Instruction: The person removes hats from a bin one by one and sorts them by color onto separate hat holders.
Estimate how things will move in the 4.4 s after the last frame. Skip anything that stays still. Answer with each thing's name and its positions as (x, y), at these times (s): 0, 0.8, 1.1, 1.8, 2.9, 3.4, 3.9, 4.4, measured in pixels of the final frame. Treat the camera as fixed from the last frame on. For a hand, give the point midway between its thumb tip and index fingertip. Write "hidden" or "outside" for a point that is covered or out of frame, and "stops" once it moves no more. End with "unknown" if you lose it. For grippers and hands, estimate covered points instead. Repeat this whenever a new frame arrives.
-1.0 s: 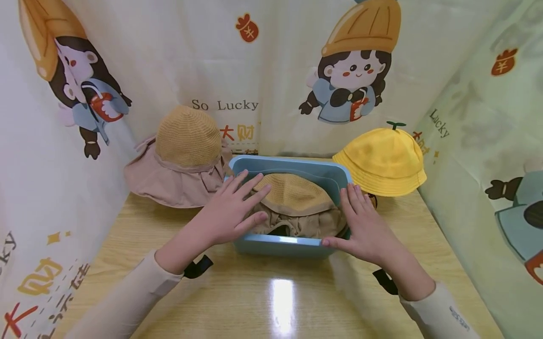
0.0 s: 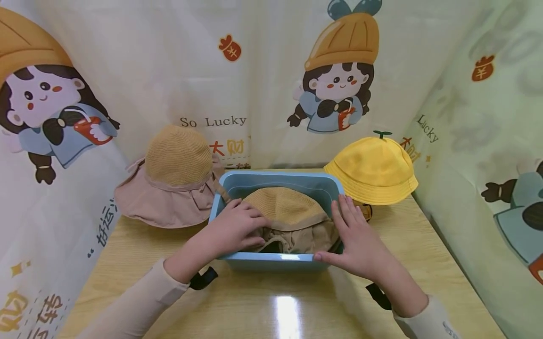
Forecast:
straw sun hat with khaki brim: (284, 218) (285, 217) (285, 216) (285, 212) (281, 206) (276, 198) (273, 178) (270, 154)
left hand: (267, 237) (276, 238) (277, 238) (269, 211) (254, 197) (250, 169) (230, 133) (205, 121)

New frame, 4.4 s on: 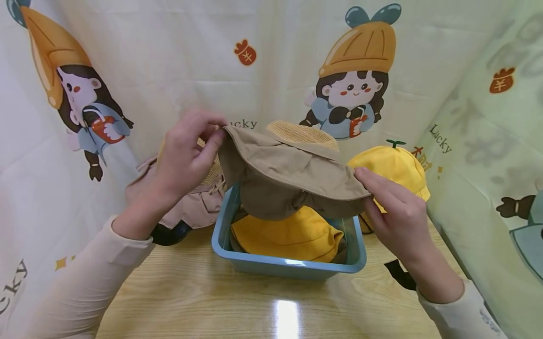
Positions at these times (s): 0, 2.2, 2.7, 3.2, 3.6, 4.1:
straw sun hat with khaki brim: (290, 165) (262, 179) (256, 174) (261, 156) (257, 158) (223, 136)
left hand: (224, 128) (176, 116) (162, 118) (159, 125) (157, 129) (124, 117)

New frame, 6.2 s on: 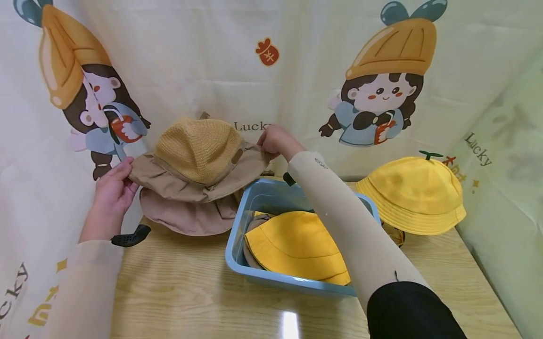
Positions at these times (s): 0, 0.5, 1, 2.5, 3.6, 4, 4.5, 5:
straw sun hat with khaki brim: (199, 160) (202, 163) (203, 167) (201, 174) stops
right hand: (260, 147) (260, 149) (261, 155) (252, 169) (257, 171) (257, 167) (259, 162) (262, 173)

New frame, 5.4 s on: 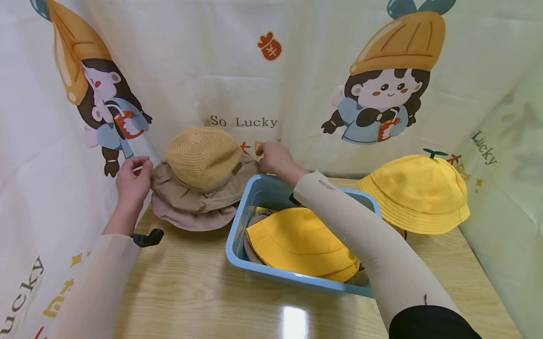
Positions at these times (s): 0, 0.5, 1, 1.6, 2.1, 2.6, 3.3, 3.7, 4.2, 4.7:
left hand: (144, 160) (198, 167) (261, 224) (275, 249) (279, 254) stops
right hand: (259, 158) (268, 169) (299, 189) (323, 211) (331, 231) (335, 246) (339, 249) (345, 252) (348, 255) (351, 255)

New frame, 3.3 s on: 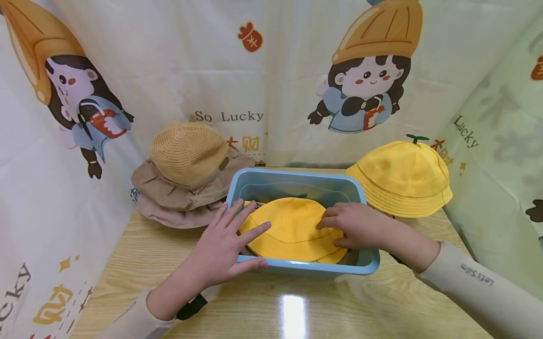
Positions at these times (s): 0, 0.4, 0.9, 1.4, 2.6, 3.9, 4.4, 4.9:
right hand: (327, 239) (334, 241) (336, 244) (339, 244) (339, 230) (333, 222) (334, 204) (341, 189)

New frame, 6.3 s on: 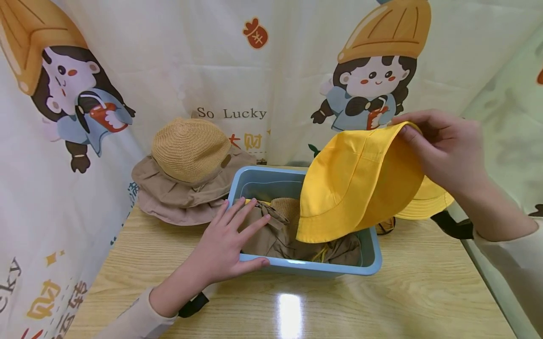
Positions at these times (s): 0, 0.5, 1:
yellow bucket hat with green sprout: (358, 181) (394, 152) (413, 132)
right hand: (402, 125) (459, 78) (497, 51)

